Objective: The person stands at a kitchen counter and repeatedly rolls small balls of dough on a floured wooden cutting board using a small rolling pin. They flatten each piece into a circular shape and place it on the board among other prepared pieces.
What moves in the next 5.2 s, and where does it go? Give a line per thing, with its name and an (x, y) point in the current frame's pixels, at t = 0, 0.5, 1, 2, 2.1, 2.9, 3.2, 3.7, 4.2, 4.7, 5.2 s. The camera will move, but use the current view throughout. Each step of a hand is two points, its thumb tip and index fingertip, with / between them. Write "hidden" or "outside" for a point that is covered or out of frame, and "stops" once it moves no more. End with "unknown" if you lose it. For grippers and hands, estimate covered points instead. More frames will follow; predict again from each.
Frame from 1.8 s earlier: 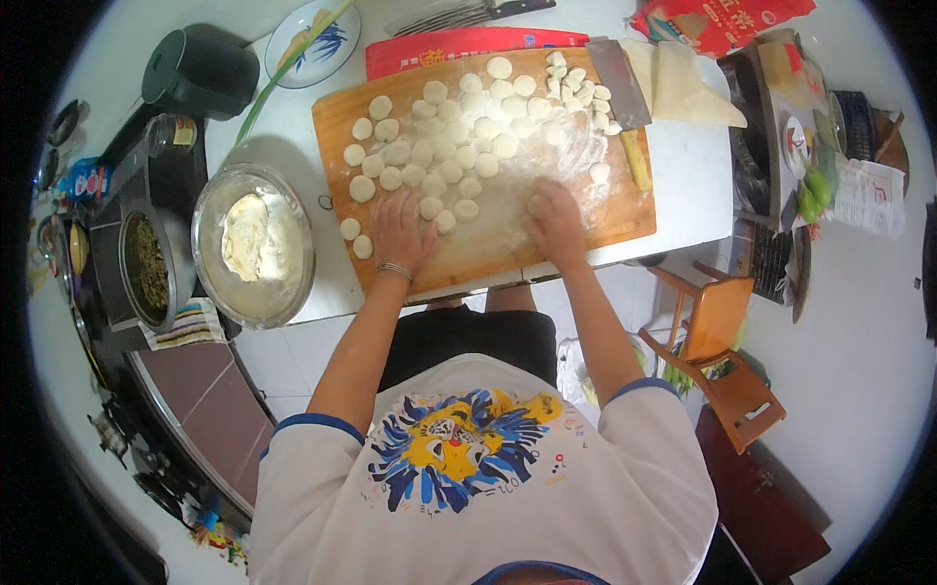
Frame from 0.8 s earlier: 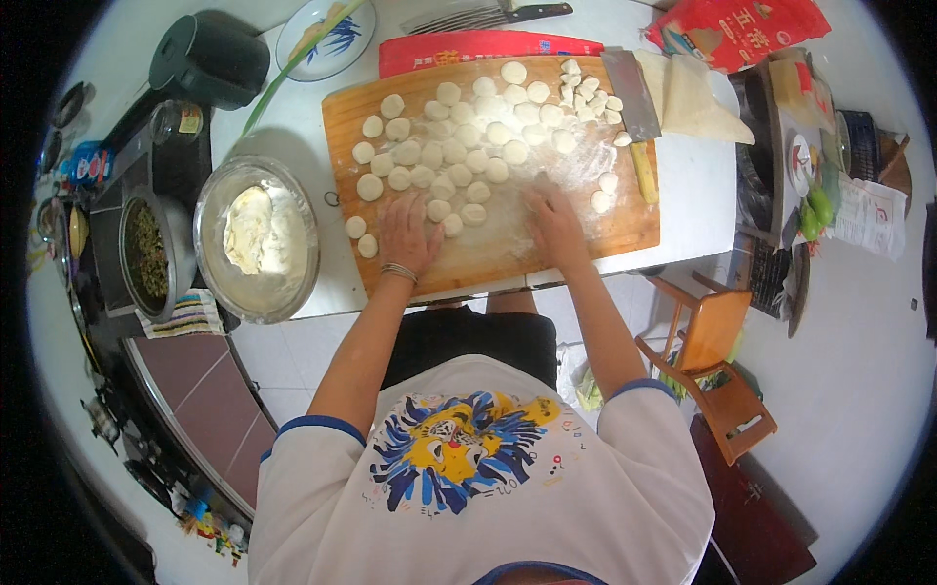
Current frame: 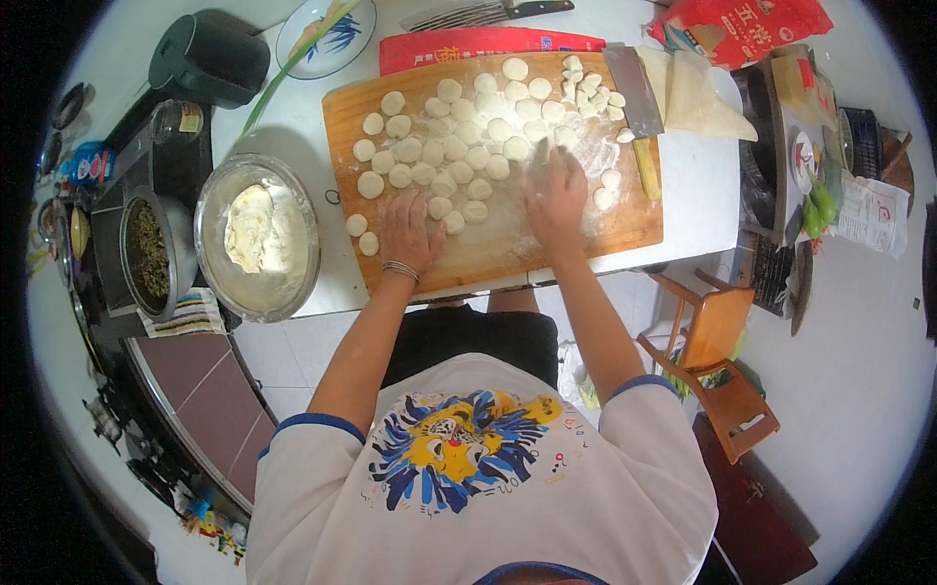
small dough piece: (536, 202) (534, 207) (584, 174) stops
small dough piece: (625, 136) (625, 136) (623, 136) (534, 208) (534, 208) (532, 209) (530, 207) (569, 184) (607, 162) stops
small dough piece: hidden hidden hidden hidden hidden hidden hidden (590, 112) (540, 201) (535, 206) (530, 211)
right hand: (522, 183)/(554, 149) (518, 208)/(534, 178) (620, 137)/(627, 128) (529, 214)/(531, 194) (530, 217)/(531, 196) (539, 179)/(569, 147) (523, 215)/(519, 198) (580, 122)/(597, 117) (536, 207)/(547, 190) (505, 176)/(546, 145) (518, 216)/(540, 187)

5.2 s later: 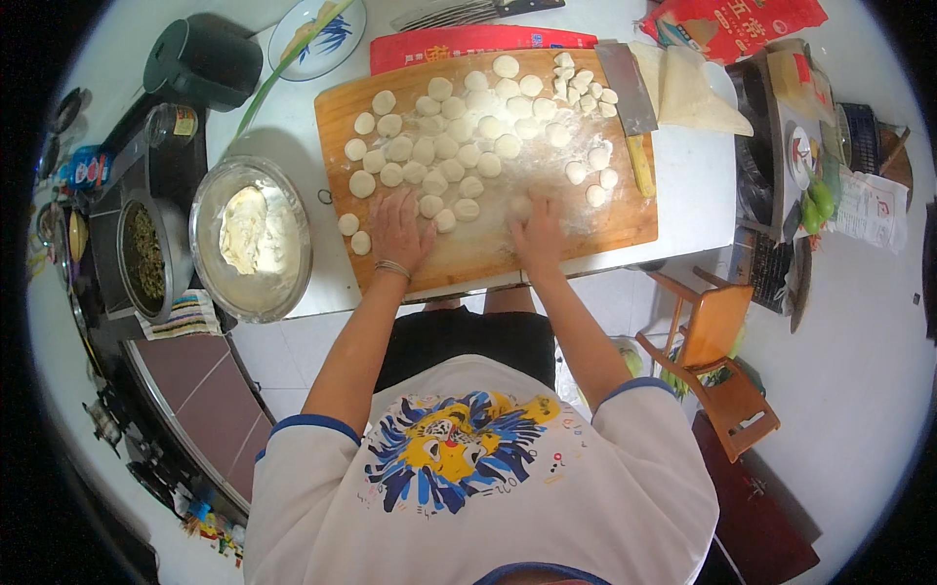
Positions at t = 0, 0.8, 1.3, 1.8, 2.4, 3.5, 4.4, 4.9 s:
small dough piece: (521, 208) (506, 183) stops
small dough piece: hidden (544, 184) (536, 202) (535, 204) (534, 206) (537, 166) stops
right hand: (509, 213)/(531, 183) (543, 189)/(550, 182) (529, 212)/(539, 194) (517, 165)/(558, 138) (524, 207)/(543, 182) (529, 224)/(543, 202) (531, 221)/(535, 210) (507, 182)/(558, 153)

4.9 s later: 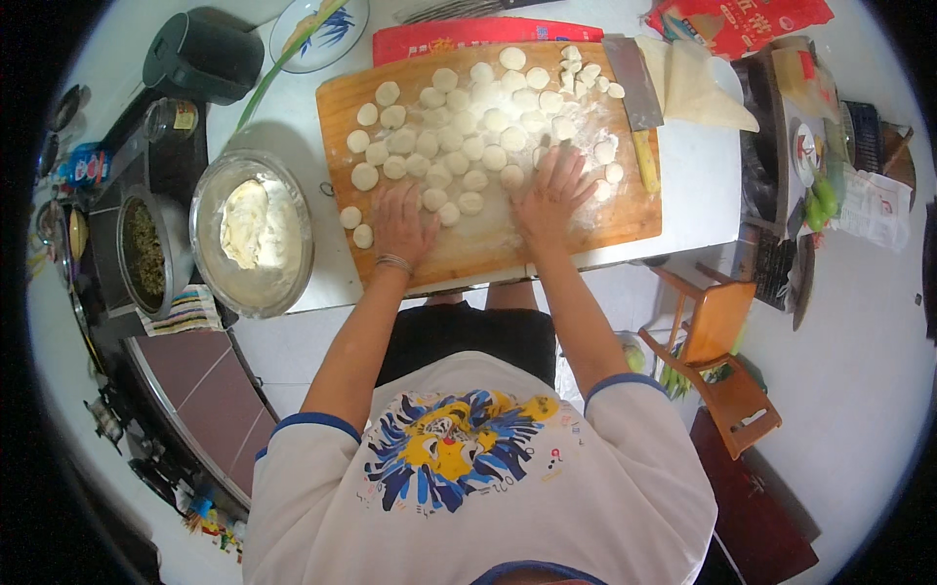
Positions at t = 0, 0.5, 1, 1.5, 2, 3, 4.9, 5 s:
small dough piece: (540, 209) (541, 207) (568, 164) (583, 142) (597, 121) stops
small dough piece: hidden hidden hidden (584, 88) (538, 211) (536, 213) (527, 211) (527, 211)
right hand: (512, 175)/(564, 145) (548, 210)/(564, 189) (567, 164)/(578, 161) (575, 96)/(587, 91) (540, 226)/(540, 205) (536, 221)/(541, 208) (512, 170)/(553, 138) (515, 167)/(556, 136)

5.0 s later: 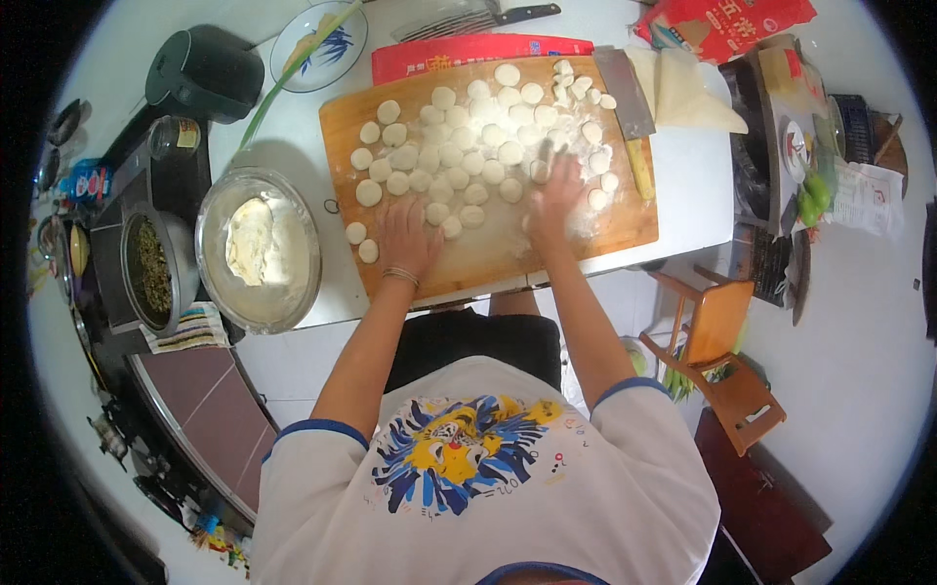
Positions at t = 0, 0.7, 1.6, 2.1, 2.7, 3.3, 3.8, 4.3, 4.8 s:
left hand: (440, 221)/(420, 191) (441, 227)/(422, 196) (443, 227)/(424, 199) (442, 225)/(425, 195) (440, 226)/(422, 196) (440, 227)/(422, 197) (438, 229)/(421, 199) (443, 225)/(425, 191) (564, 172)/(579, 143)
right hand: (516, 180)/(554, 148) (542, 206)/(550, 199) (540, 216)/(547, 212) (530, 230)/(536, 208) (529, 229)/(538, 213) (534, 218)/(548, 194) (517, 187)/(563, 162) (534, 228)/(540, 210) (599, 219)/(617, 202)

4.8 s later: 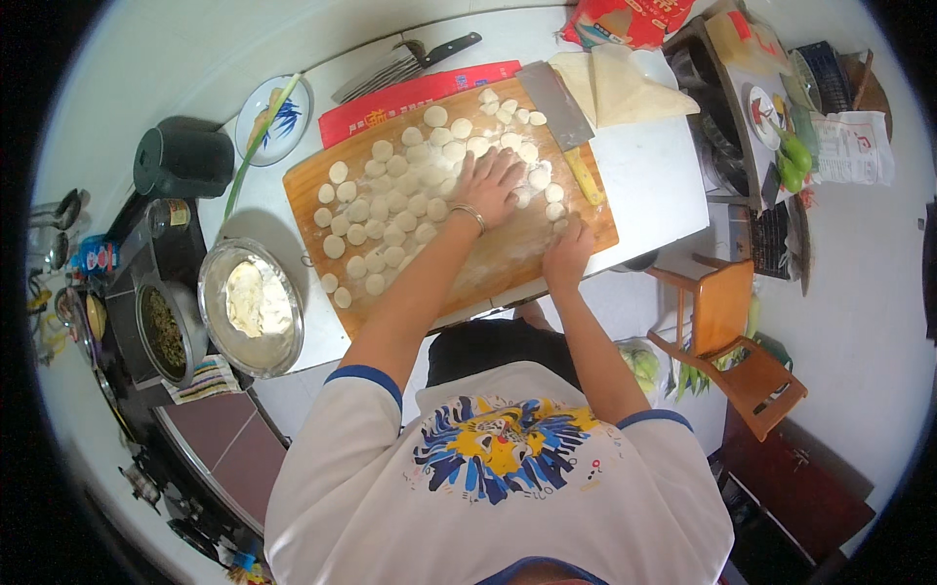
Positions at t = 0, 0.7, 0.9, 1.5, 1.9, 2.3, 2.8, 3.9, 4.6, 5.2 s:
left hand: (511, 195)/(520, 164) (453, 213)/(459, 181) (418, 187)/(421, 155) (387, 180)/(378, 157) (435, 205)/(432, 165) (473, 236)/(472, 195) (465, 196)/(462, 157) (507, 235)/(508, 213) (489, 249)/(483, 231) (492, 241)/(490, 227)
right hand: (555, 234)/(568, 213) (479, 208)/(489, 169) (476, 213)/(484, 174) (439, 215)/(445, 172) (464, 226)/(466, 184) (428, 135)/(422, 109) (486, 120)/(479, 103) (519, 241)/(523, 222) (520, 248)/(520, 231) (527, 244)/(523, 226)

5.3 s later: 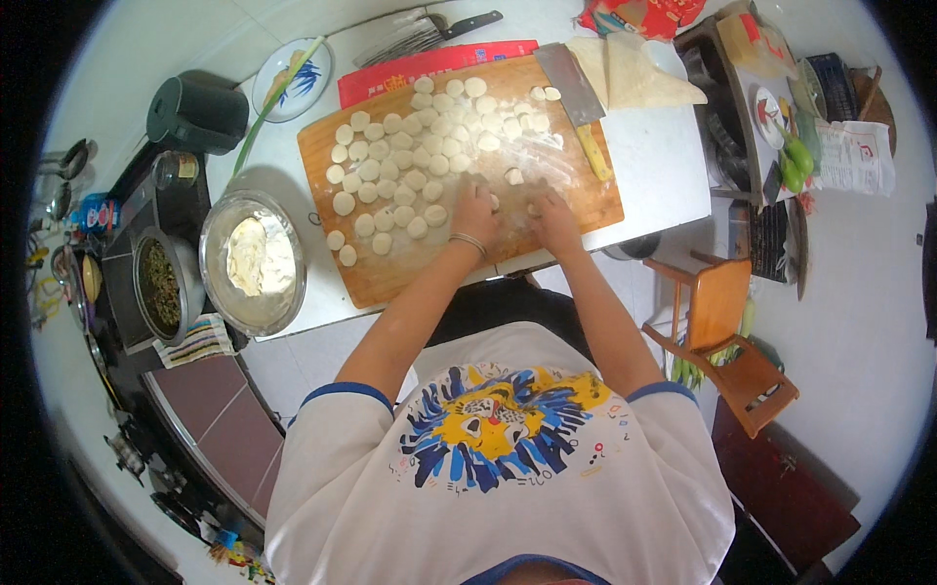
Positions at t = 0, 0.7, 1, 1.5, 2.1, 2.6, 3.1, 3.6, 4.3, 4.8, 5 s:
small dough piece: (533, 209) (532, 210) (532, 213) (525, 207) (530, 208) (533, 207) (536, 207) (541, 181) stops
small dough piece: (514, 177) (514, 177) (514, 177) (514, 177) (514, 177) (514, 177) (514, 170) (494, 180) hidden hidden hidden
small dough piece: hidden hidden hidden hidden hidden hidden hidden hidden (527, 110) (550, 172) (529, 212)
left hand: (495, 213)/(492, 198) (514, 188)/(490, 149) (521, 200)/(492, 159) (490, 212)/(487, 189) (466, 213)/(473, 194) (465, 212)/(466, 187) (519, 192)/(515, 166) (496, 197)/(497, 183) (506, 206)/(500, 185) (518, 194)/(505, 159) (501, 215)/(501, 193)
right hand: (532, 217)/(532, 198) (539, 206)/(548, 190) (538, 223)/(536, 202) (531, 216)/(526, 206) (535, 216)/(532, 201) (511, 190)/(542, 153) (533, 203)/(556, 176) (536, 190)/(547, 170) (528, 136)/(532, 117) (543, 172)/(550, 166) (526, 217)/(529, 204)

